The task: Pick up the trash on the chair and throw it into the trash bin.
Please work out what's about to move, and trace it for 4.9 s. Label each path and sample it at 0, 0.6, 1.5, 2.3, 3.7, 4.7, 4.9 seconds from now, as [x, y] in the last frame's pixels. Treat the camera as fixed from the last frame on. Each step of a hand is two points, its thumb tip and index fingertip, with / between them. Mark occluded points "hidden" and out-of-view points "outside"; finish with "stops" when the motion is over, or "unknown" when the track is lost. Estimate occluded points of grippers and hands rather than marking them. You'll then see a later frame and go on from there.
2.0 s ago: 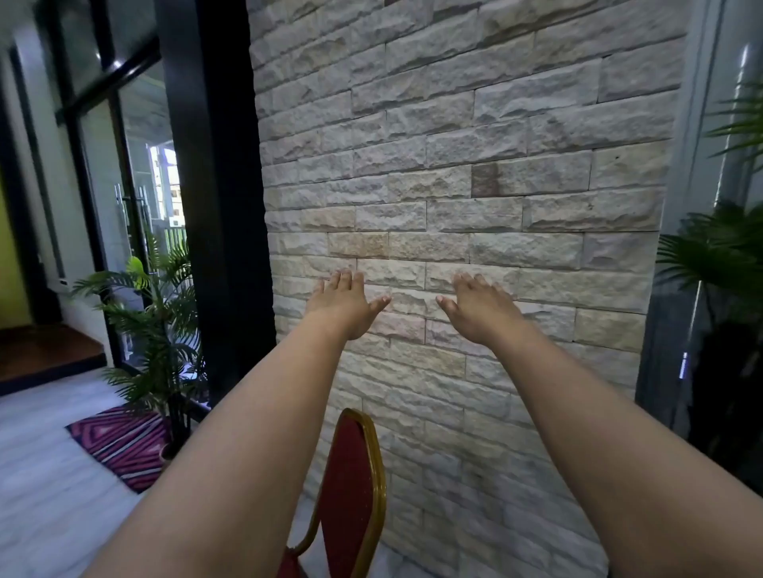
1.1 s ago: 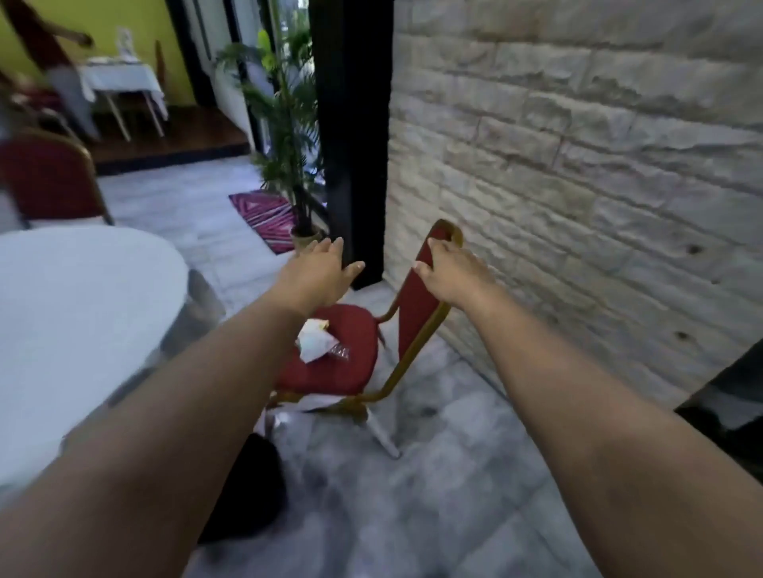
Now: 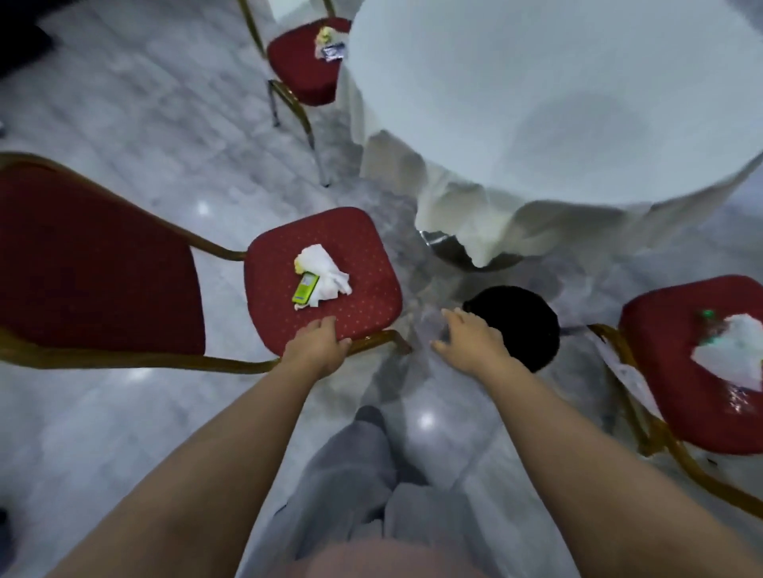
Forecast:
white tissue with green and yellow wrappers: [318, 278] [318, 278] [319, 292] [407, 315] [505, 329] [497, 335] [497, 335]
green-capped plastic bottle with white tissue: [731, 354] [731, 354] [731, 354] [731, 354] [731, 354] [703, 350] [698, 352]
left hand: [349, 336]/[332, 317] [304, 301]/[283, 292] [301, 282]/[304, 290] [399, 284]/[402, 292] [550, 311]/[531, 306] [725, 330]/[678, 328] [736, 323]/[685, 327]
right hand: [430, 336]/[447, 305] [324, 298]/[330, 266] [312, 282]/[304, 262] [412, 293]/[418, 275] [576, 335]/[587, 331] [731, 329]/[762, 322] [729, 329]/[747, 323]

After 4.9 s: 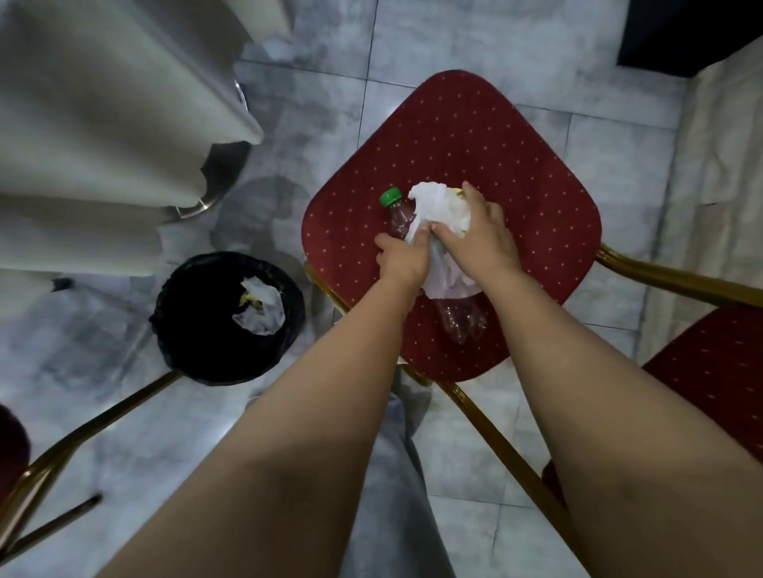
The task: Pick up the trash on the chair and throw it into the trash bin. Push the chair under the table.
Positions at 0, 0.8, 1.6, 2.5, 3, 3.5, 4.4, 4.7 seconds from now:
green-capped plastic bottle with white tissue: [436, 248] [296, 328] [231, 329] [230, 316] stops
red chair with gold frame: [11, 450] [11, 450] [11, 450] [11, 450] [11, 450] [11, 450] outside outside
left hand: [432, 214]/[392, 236] [236, 306]/[218, 324] [157, 339]/[159, 338] outside outside outside unknown
right hand: [432, 223]/[465, 185] [243, 316]/[288, 281] [183, 338]/[227, 304] outside outside outside unknown

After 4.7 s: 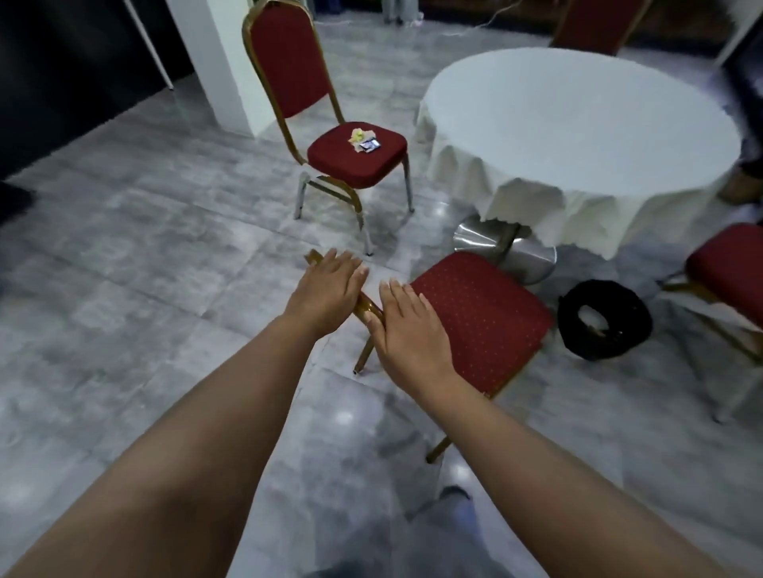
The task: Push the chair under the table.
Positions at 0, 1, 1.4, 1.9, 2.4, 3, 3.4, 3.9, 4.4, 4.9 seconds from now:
red chair with gold frame: [465, 322] [464, 318] [463, 314] [472, 333] [478, 327] [492, 284] [497, 269] [497, 261] [487, 258] [501, 261]
left hand: [362, 267]/[359, 257] [354, 247]/[367, 239] [356, 258]/[366, 249] [420, 333]/[409, 317] [446, 332]/[442, 303] [480, 232]/[472, 216] [483, 192]/[478, 181] [487, 170]/[485, 160] [481, 161]/[485, 152] [526, 166]/[511, 173]
right hand: [371, 310]/[386, 282] [389, 304]/[417, 288] [396, 312]/[424, 289] [518, 383]/[520, 347] [555, 383]/[570, 341] [565, 265]/[576, 238] [561, 219]/[572, 202] [559, 195]/[569, 182] [552, 187]/[563, 174] [583, 218]/[599, 215]

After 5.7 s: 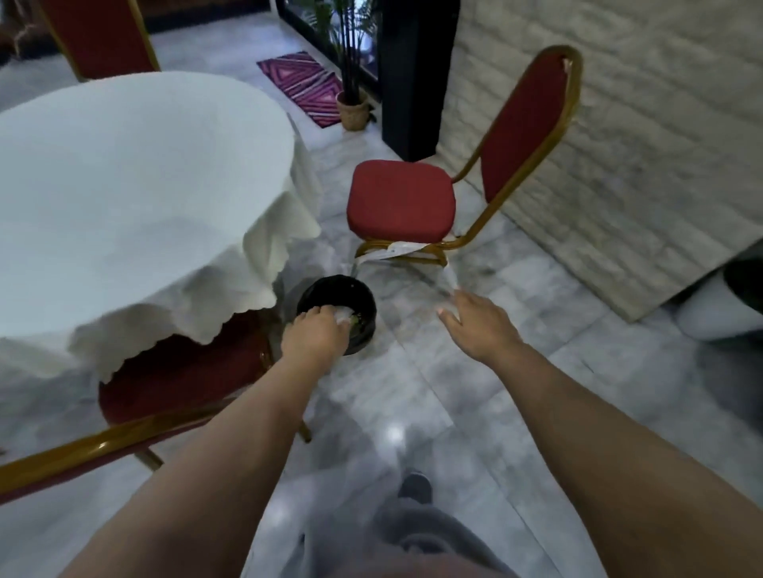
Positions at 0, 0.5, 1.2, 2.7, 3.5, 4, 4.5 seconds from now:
red chair with gold frame: [411, 203] [411, 203] [411, 203] [417, 193] [394, 189] [378, 181] [374, 177]
left hand: [355, 313]/[338, 306] [462, 206]/[442, 197] [555, 85]/[529, 86] [583, 61]/[551, 64] [537, 41]/[507, 46] [500, 35]/[474, 41] [491, 23]/[464, 36]
right hand: [447, 305]/[459, 291] [519, 193]/[530, 173] [573, 67]/[577, 54] [548, 41]/[530, 53] [504, 22]/[488, 31] [483, 24]/[462, 27] [474, 10]/[450, 17]

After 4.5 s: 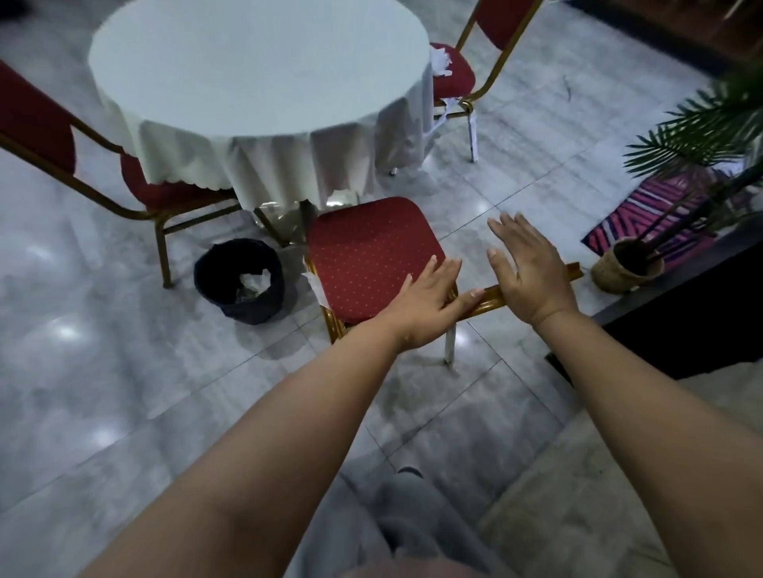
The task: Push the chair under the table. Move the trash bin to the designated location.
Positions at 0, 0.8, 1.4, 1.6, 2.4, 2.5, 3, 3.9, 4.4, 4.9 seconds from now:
red chair with gold frame: [379, 265] [370, 254] [349, 226] [348, 223] [348, 225] [350, 220] [349, 227] stops
left hand: [476, 290]/[457, 257] [463, 248]/[433, 218] [392, 161]/[375, 152] [392, 151]/[376, 143] [377, 150]/[364, 148] [360, 157]/[344, 156] [245, 215]/[224, 218] [178, 247]/[165, 251] [206, 268]/[190, 273] [195, 255]/[193, 271]
right hand: [493, 246]/[492, 220] [486, 214]/[477, 194] [417, 136]/[415, 126] [416, 124]/[414, 116] [403, 138]/[406, 123] [384, 140]/[391, 125] [288, 192]/[294, 177] [228, 249]/[246, 244] [258, 265]/[277, 254] [258, 259]/[268, 259]

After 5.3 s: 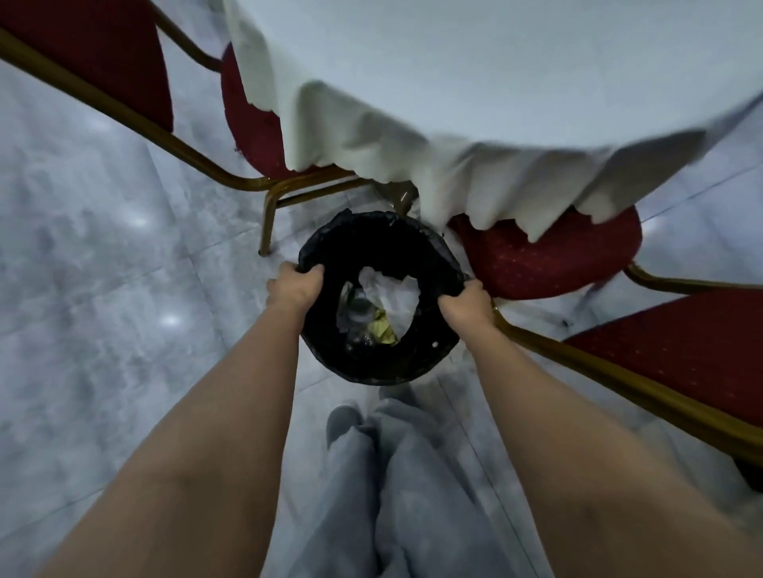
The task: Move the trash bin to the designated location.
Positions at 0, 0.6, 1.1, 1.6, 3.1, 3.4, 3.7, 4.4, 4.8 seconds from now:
black lined trash bin: [380, 298] [432, 448] outside outside outside outside outside outside outside
left hand: [322, 264]/[302, 272] [384, 403]/[370, 413] [656, 534]/[608, 525] outside outside outside outside outside outside
right hand: [444, 303]/[466, 290] [544, 490]/[554, 463] outside outside outside outside outside outside outside

